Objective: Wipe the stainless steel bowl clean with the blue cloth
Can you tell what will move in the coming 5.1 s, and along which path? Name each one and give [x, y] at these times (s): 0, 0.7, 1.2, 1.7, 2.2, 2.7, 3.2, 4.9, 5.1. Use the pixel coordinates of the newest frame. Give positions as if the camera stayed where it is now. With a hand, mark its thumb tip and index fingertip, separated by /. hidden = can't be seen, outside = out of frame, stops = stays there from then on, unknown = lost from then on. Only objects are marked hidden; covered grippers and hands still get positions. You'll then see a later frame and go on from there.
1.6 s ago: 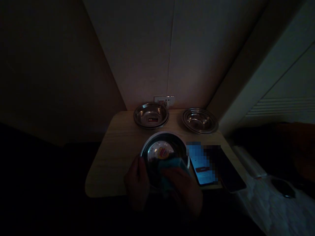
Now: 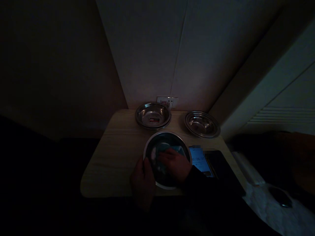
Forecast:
blue cloth: [170, 155] [168, 153] [164, 153] [161, 155] [161, 152] [150, 160] [149, 159] [147, 159] [146, 153]
left hand: [146, 159]/[148, 156] [145, 160]/[149, 161] [145, 161]/[149, 162] [144, 161]/[149, 162] [139, 146]/[146, 147] [140, 149]/[146, 148] [139, 153]/[145, 150] [146, 166]/[144, 158] [145, 165]/[144, 157]
right hand: [163, 161]/[157, 161] [164, 158]/[157, 155] [160, 157]/[154, 155] [159, 161]/[151, 158] [159, 156]/[152, 152] [152, 162]/[141, 155] [150, 160]/[143, 155] [146, 157]/[140, 153] [146, 152]/[141, 148]

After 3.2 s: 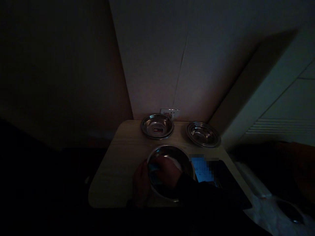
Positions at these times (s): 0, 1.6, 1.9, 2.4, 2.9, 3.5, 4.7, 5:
large stainless steel bowl: [171, 172] [172, 165] [172, 165] [171, 163] [171, 164] [171, 165] [174, 172] [175, 174]
blue cloth: [155, 169] [153, 168] [152, 162] [152, 161] [154, 169] [165, 176] [172, 186] [182, 187]
left hand: [146, 163]/[150, 160] [152, 176]/[149, 168] [152, 175]/[150, 168] [151, 172]/[152, 166] unknown
right hand: [156, 170]/[149, 165] [153, 167]/[147, 163] [152, 161]/[148, 158] [153, 160]/[148, 156] [154, 176]/[148, 169] [161, 190]/[154, 182] [165, 200]/[157, 193] [177, 207]/[167, 199]

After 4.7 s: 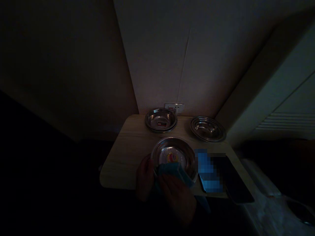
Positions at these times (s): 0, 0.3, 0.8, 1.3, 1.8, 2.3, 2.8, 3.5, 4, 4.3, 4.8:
large stainless steel bowl: [174, 162] [176, 164] [173, 163] [171, 162] [173, 163] [173, 164] [173, 167] [176, 170] [174, 169] [173, 166] [176, 166]
blue cloth: [172, 174] [181, 175] [180, 175] [169, 174] [176, 175] [169, 176] [170, 177] [172, 179] [182, 180] stops
left hand: [153, 159]/[154, 155] [153, 159]/[155, 156] [152, 163]/[153, 158] [148, 163]/[149, 160] [149, 164]/[150, 160] [148, 165]/[149, 162] [148, 166]/[149, 162] [147, 165]/[151, 162] [147, 165]/[150, 162] [148, 164]/[150, 161] [151, 165]/[153, 162]
right hand: [165, 185]/[157, 179] [175, 192]/[167, 185] [175, 198]/[166, 189] [158, 188]/[152, 176] [170, 195]/[162, 183] [163, 194]/[155, 185] [163, 191]/[155, 183] [166, 193]/[156, 187] [172, 201]/[165, 195] [171, 194]/[165, 190] [174, 195]/[167, 187]

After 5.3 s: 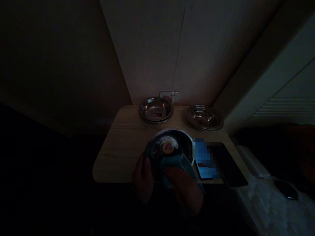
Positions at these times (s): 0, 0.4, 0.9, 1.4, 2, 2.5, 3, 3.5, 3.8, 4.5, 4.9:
large stainless steel bowl: [169, 155] [173, 155] [169, 153] [166, 151] [169, 152] [169, 151] [165, 149] [168, 151] [166, 151] [172, 153] [171, 153]
blue cloth: [176, 167] [168, 147] [171, 156] [168, 154] [175, 145] [173, 148] [163, 148] [172, 156] [172, 156] [186, 162] [173, 165]
right hand: [173, 182]/[163, 171] [168, 154]/[160, 144] [162, 168]/[156, 168] [161, 161]/[154, 161] [163, 154]/[157, 149] [161, 155]/[157, 151] [157, 154]/[148, 149] [168, 169]/[157, 164] [166, 168]/[157, 166] [176, 177]/[170, 173] [162, 179]/[156, 172]

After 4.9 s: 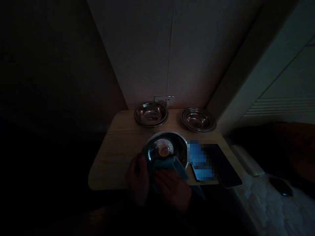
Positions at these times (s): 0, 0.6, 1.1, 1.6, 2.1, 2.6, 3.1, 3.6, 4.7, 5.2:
large stainless steel bowl: [166, 157] [165, 157] [163, 155] [162, 155] [161, 156] [161, 154] [160, 154] [163, 155] stops
blue cloth: [168, 168] [171, 160] [162, 159] [164, 158] [161, 162] [156, 161] [166, 159] [176, 154] [150, 160] [150, 159]
left hand: [142, 158]/[143, 155] [142, 160]/[142, 155] [138, 157]/[139, 154] [138, 159]/[138, 154] [139, 160]/[139, 155] [139, 161]/[140, 157] [138, 161]/[139, 157] [140, 161]/[142, 156] [139, 165]/[140, 158] [138, 164]/[142, 156]
right hand: [158, 183]/[151, 177] [172, 175]/[161, 165] [160, 172]/[151, 171] [162, 170]/[154, 169] [162, 172]/[152, 170] [158, 172]/[148, 165] [163, 170]/[154, 167] [173, 169]/[163, 170] [148, 171]/[142, 159] [147, 166]/[143, 156]

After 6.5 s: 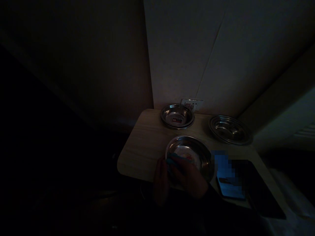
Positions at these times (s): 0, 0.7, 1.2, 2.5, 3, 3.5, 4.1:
large stainless steel bowl: [190, 162] [190, 163] [189, 161] [187, 159] [187, 155] [184, 158] [185, 159]
blue cloth: [174, 162] [173, 160] [173, 159] [199, 173] [198, 170] [199, 172] [197, 147]
left hand: [163, 163]/[165, 157] [164, 166]/[166, 157] [165, 169]/[164, 160] [166, 161]/[165, 154] [170, 164]/[163, 154] [166, 163]/[163, 155] [166, 163]/[165, 156]
right hand: [171, 166]/[167, 159] [171, 162]/[168, 154] [170, 163]/[167, 156] [188, 188]/[180, 181] [185, 184]/[177, 175] [187, 189]/[179, 179] [193, 159]/[189, 148]

